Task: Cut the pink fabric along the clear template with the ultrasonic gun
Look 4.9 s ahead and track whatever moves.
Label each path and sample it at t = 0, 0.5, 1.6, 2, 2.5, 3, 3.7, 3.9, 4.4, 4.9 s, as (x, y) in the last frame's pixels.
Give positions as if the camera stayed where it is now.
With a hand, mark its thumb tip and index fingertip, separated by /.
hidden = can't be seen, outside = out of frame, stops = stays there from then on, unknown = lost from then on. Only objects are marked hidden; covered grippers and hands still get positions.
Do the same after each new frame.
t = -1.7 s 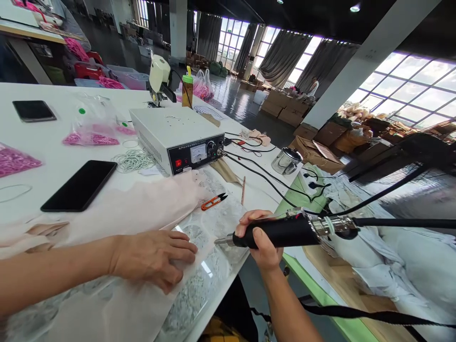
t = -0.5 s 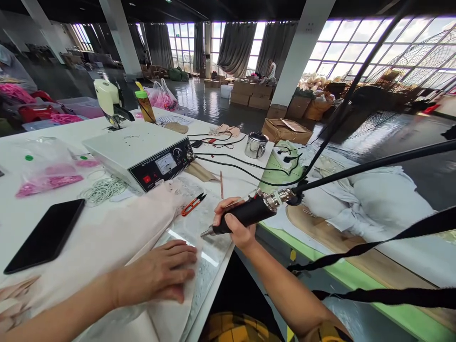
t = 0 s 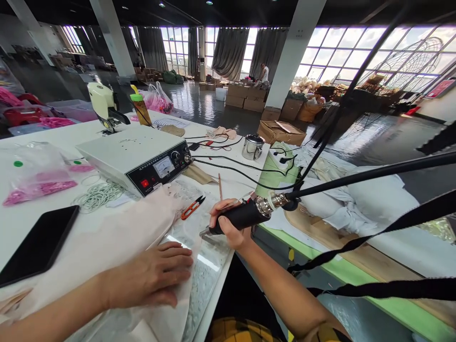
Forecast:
black ultrasonic gun: (242, 216) (239, 214) (234, 211) (232, 210) (232, 210) (232, 211) (231, 211) (230, 211) (232, 207) (237, 222)
pale pink fabric piece: (153, 316) (153, 311) (151, 307) (152, 305) (153, 303) (153, 307) (148, 312) (148, 311) (147, 312) (143, 316)
left hand: (180, 304)/(191, 281) (178, 309)/(180, 290) (178, 313)/(177, 287) (178, 313)/(177, 286) (176, 311)/(176, 284) (173, 309)/(175, 285) (173, 311)/(179, 288) stops
right hand: (219, 217)/(217, 210) (216, 216)/(215, 209) (209, 214)/(210, 207) (208, 214)/(209, 208) (208, 214)/(207, 209) (207, 215)/(208, 208) (205, 217)/(205, 211) (206, 216)/(206, 209) (208, 213)/(208, 207) (215, 231)/(213, 222)

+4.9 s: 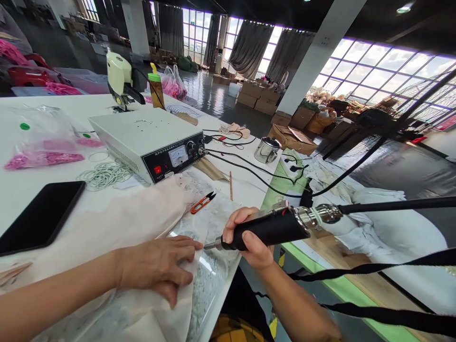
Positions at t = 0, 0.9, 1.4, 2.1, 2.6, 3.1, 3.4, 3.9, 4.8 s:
black ultrasonic gun: (269, 229) (263, 228) (262, 234) (262, 238) (275, 234) (262, 233) (259, 230) stops
pale pink fabric piece: (146, 308) (148, 304) (147, 307) (147, 307) (148, 308) (154, 312) (157, 320) (156, 328) (141, 340)
left hand: (176, 309)/(184, 286) (173, 308)/(185, 286) (174, 307)/(185, 285) (172, 305)/(187, 283) (176, 305)/(186, 284) (182, 303)/(189, 284) (183, 300)/(188, 297) (183, 300)/(186, 311) (185, 306)/(171, 326)
right hand: (243, 234)/(238, 223) (230, 236)/(231, 230) (229, 243)/(229, 234) (233, 250)/(229, 238) (240, 241)/(237, 232) (236, 237)/(230, 229) (234, 234)/(226, 228) (232, 233)/(223, 228) (228, 232)/(226, 224)

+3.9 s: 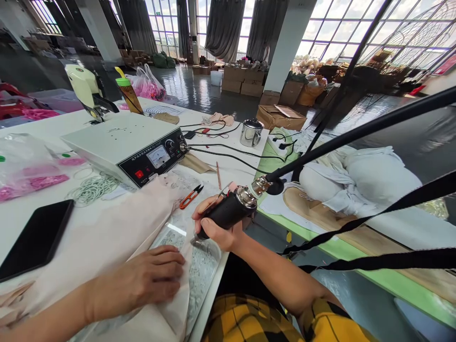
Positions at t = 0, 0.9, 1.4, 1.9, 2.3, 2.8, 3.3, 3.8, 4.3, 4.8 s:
black ultrasonic gun: (226, 213) (225, 211) (224, 210) (226, 209) (229, 211) (225, 213) (224, 213) (228, 212) (227, 213) (234, 219)
pale pink fabric piece: (153, 315) (139, 328) (145, 328) (166, 318) (154, 327) (155, 323) (158, 319) (143, 328) (139, 330) (140, 327)
left hand: (177, 288)/(181, 297) (176, 292)/(168, 312) (179, 284)/(186, 298) (175, 288)/(187, 298) (179, 278)/(187, 293) (177, 276)/(181, 292) (179, 284)/(192, 290) (179, 283)/(183, 296) stops
right hand: (199, 220)/(197, 218) (197, 221)/(199, 213) (196, 220)/(198, 214) (199, 218)/(200, 215) (199, 220)/(200, 212) (196, 223)/(198, 213) (196, 222)/(197, 215) (198, 223)/(200, 214) (199, 225)/(200, 214) (205, 233)/(204, 221)

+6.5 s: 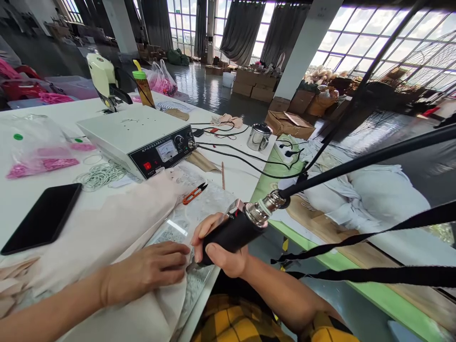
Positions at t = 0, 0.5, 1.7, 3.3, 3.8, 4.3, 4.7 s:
black ultrasonic gun: (233, 234) (231, 234) (251, 222) (225, 218) (227, 215) (225, 218) (219, 215)
pale pink fabric piece: (142, 309) (143, 308) outside (101, 316) (101, 317) (101, 318) (87, 337)
left hand: (176, 275)/(181, 285) (176, 274)/(182, 285) outside/(174, 337) (153, 287)/(166, 286) unknown
right hand: (204, 251)/(202, 238) (196, 261)/(201, 241) (233, 226)/(225, 220) (213, 222)/(204, 216) (213, 221)/(204, 215) (212, 224)/(203, 218) (211, 219)/(203, 213)

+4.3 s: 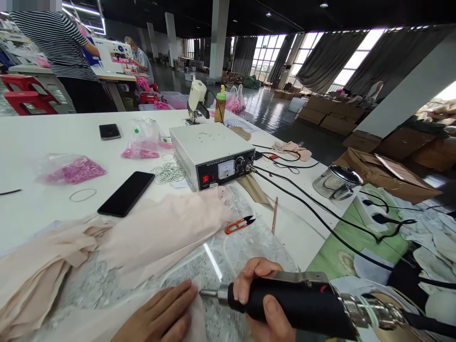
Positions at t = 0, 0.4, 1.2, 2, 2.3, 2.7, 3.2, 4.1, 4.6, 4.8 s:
black ultrasonic gun: (292, 302) (286, 295) (279, 292) (276, 291) (277, 292) (275, 291) (273, 291) (280, 293) stops
pale pink fabric piece: (128, 320) (114, 334) (112, 336) (112, 336) (113, 334) (116, 333) (118, 328) stops
left hand: (178, 326)/(188, 321) (183, 328)/(191, 329) (183, 327)/(191, 325) (182, 327)/(189, 327) (183, 329)/(190, 327) (175, 331)/(192, 326) (177, 326)/(193, 323) (162, 331)/(195, 321) (157, 332)/(202, 309) (157, 332)/(203, 310)
right hand: (270, 298)/(258, 278) (271, 290)/(260, 272) (263, 288)/(253, 272) (261, 287)/(251, 271) (258, 288)/(251, 279) (257, 285)/(248, 276) (251, 284)/(245, 277) (259, 286)/(250, 274) (255, 282)/(248, 273) (258, 286)/(249, 274)

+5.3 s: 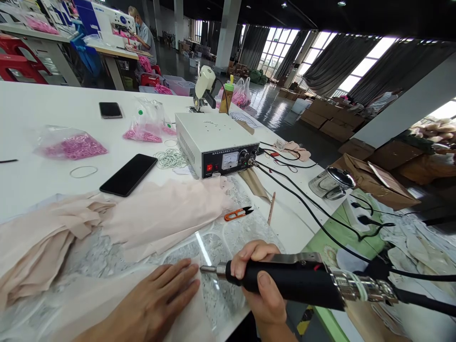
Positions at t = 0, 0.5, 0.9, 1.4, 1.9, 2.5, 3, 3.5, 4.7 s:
black ultrasonic gun: (285, 280) (287, 284) (288, 289) (324, 319) (343, 337) (291, 293) (315, 318) (310, 317) (340, 339)
pale pink fabric piece: (125, 297) (126, 298) (127, 298) (129, 303) (143, 299) (143, 298) (138, 304) (141, 302) (132, 306)
left hand: (159, 300)/(202, 284) (161, 300)/(203, 285) (160, 300)/(203, 285) (167, 294)/(203, 284) (182, 327)/(205, 307) (179, 323)/(201, 307) (181, 323)/(207, 308) (182, 326)/(206, 311) (173, 306)/(204, 299)
right hand: (264, 272)/(254, 261) (264, 276)/(254, 266) (265, 282)/(255, 274) (304, 311)/(289, 293) (310, 324)/(295, 299) (257, 281)/(258, 266) (288, 315)/(278, 292) (276, 309)/(271, 293) (307, 332)/(292, 310)

